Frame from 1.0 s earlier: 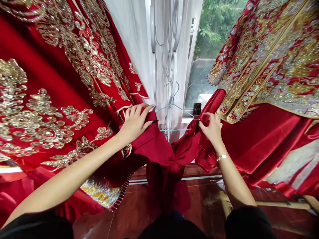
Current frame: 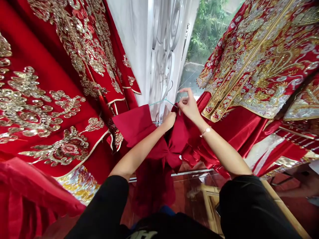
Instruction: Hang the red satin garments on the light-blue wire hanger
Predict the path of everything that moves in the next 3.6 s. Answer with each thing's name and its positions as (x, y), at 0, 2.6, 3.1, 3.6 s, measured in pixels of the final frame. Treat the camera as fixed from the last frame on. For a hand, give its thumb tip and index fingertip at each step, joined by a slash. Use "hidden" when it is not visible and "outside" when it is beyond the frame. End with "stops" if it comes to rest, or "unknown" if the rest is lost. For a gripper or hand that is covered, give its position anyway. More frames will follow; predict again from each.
red satin dress: (157, 153) (157, 156) (157, 159) (155, 159)
left hand: (176, 118)/(180, 119) (147, 121)/(151, 102) (143, 119)/(140, 103) (140, 119)/(140, 105)
right hand: (177, 102)/(178, 90) (180, 120)/(179, 108) (185, 122)/(184, 115) (187, 122)/(187, 118)

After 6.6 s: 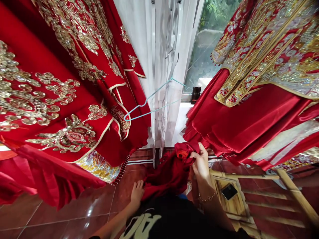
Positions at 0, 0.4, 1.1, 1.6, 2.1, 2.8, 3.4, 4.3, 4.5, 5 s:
red satin dress: (169, 174) (168, 173) (165, 169) (167, 173) (168, 171) (160, 174) (166, 172) (163, 154) (159, 154) (158, 152)
light-blue wire hanger: (164, 95) (164, 95) (164, 95) (164, 95) (164, 95) (164, 95) (164, 95) (170, 100) (177, 101) (175, 101)
left hand: (140, 191)/(147, 188) (139, 191)/(143, 190) (136, 163)/(133, 167) (148, 157)/(149, 156) (153, 150)/(152, 151) (150, 159)/(147, 148) (134, 163)/(134, 156) (124, 137)/(117, 125) (118, 115)/(92, 95) (111, 106)/(100, 81)
right hand: (191, 154)/(196, 152) (191, 151)/(197, 152) (191, 153)/(196, 151) (188, 156)/(192, 154) (190, 159)/(195, 157) (173, 160)/(168, 155) (204, 152)/(199, 146) (202, 111)/(199, 109) (207, 102)/(205, 103) (206, 101)/(203, 102)

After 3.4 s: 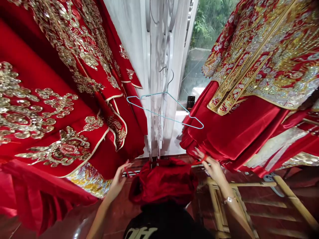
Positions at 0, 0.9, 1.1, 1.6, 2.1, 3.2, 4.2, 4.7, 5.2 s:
red satin dress: (163, 183) (159, 164) (154, 164) (154, 162) (157, 164) (161, 162) (163, 159) (163, 157) (161, 157)
light-blue wire hanger: (165, 106) (166, 110) (172, 111) (171, 110) (168, 110) (163, 110) (167, 108) (167, 109) (164, 108)
left hand: (130, 175)/(130, 167) (119, 147)/(113, 136) (114, 126)/(89, 108) (108, 117)/(97, 94) (137, 104)/(142, 94) (130, 149)/(128, 152) (130, 111)/(121, 99) (137, 111)/(133, 99) (127, 127)/(132, 117)
right hand: (200, 160)/(195, 154) (196, 120)/(193, 118) (200, 111)/(198, 112) (199, 110)/(196, 111) (194, 114)/(192, 114) (189, 134)/(191, 138) (203, 120)/(206, 111) (194, 111)/(194, 107) (206, 119)/(199, 116)

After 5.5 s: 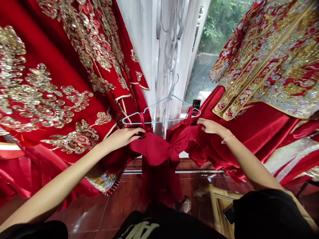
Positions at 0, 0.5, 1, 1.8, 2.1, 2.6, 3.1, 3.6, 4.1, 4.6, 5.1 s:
red satin dress: (162, 158) (160, 151) (165, 150) (164, 155) (164, 156) (164, 156) (167, 157) (164, 155) (162, 150) (165, 148) (169, 150)
light-blue wire hanger: (167, 110) (167, 110) (171, 110) (170, 112) (170, 113) (173, 111) (174, 112) (170, 109) (171, 109) stops
left hand: (140, 139)/(144, 134) (123, 123)/(120, 126) (143, 103)/(137, 101) (152, 110)/(144, 108) (151, 110)/(144, 109) (149, 111)/(142, 109) (151, 112)/(144, 109) (159, 101)/(164, 97) (147, 115)/(146, 110) (195, 116)/(197, 115) (194, 120)/(200, 119)
right hand: (204, 129)/(196, 127) (211, 116)/(200, 112) (208, 104)/(198, 104) (198, 111)/(187, 110) (197, 113)/(187, 115) (200, 110)/(199, 115) (205, 111)/(202, 111) (192, 99)/(185, 85) (202, 115)/(203, 115) (197, 114)/(196, 113) (202, 101)/(203, 98)

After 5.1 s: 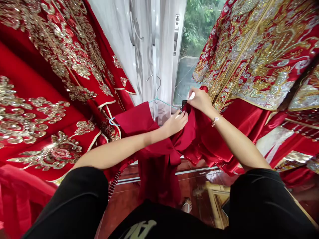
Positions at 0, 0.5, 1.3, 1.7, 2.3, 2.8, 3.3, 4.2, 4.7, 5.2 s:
red satin dress: (159, 151) (150, 150) (151, 151) (154, 156) (152, 156) (155, 157) (152, 159) (154, 159) (156, 158) (154, 156)
light-blue wire hanger: (157, 108) (154, 111) (157, 112) (157, 112) (156, 112) (156, 112) (155, 113) stops
left hand: (181, 120)/(186, 118) (163, 141)/(168, 132) (123, 125)/(131, 125) (129, 111)/(130, 114) (134, 120)/(132, 98) (129, 119)/(131, 105) (124, 121)/(127, 107) (127, 117)/(131, 107) (128, 115)/(130, 102) (114, 115)/(118, 109)
right hand: (187, 101)/(187, 97) (163, 103)/(163, 96) (187, 125)/(186, 122) (186, 120)/(187, 123) (180, 122)/(179, 110) (179, 123)/(183, 110) (185, 123)/(185, 115) (193, 123)/(191, 121) (193, 122)/(191, 119) (195, 125)/(198, 126)

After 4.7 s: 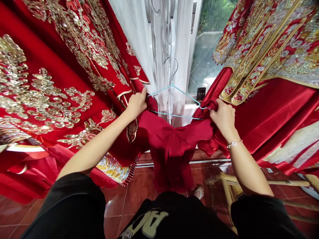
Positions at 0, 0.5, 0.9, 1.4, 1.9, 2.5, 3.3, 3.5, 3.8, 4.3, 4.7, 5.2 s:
red satin dress: (172, 146) (171, 144) (172, 159) (180, 167) (183, 170) (166, 165) (174, 164) (178, 168) (178, 173) (171, 165) (168, 151) (169, 150)
left hand: (143, 105)/(145, 92) (131, 104)/(135, 99) (137, 144)/(146, 141) (142, 160)/(146, 155) unknown
right hand: (213, 110)/(211, 107) (215, 113)/(219, 114) (209, 141)/(213, 144) (213, 152)/(219, 155) (209, 154)/(212, 156) (188, 157)/(192, 152) (180, 162)/(179, 163) (180, 158)/(181, 161) (192, 155)/(195, 162) (195, 151)/(195, 148) (208, 111)/(210, 105) (198, 108)/(197, 102)

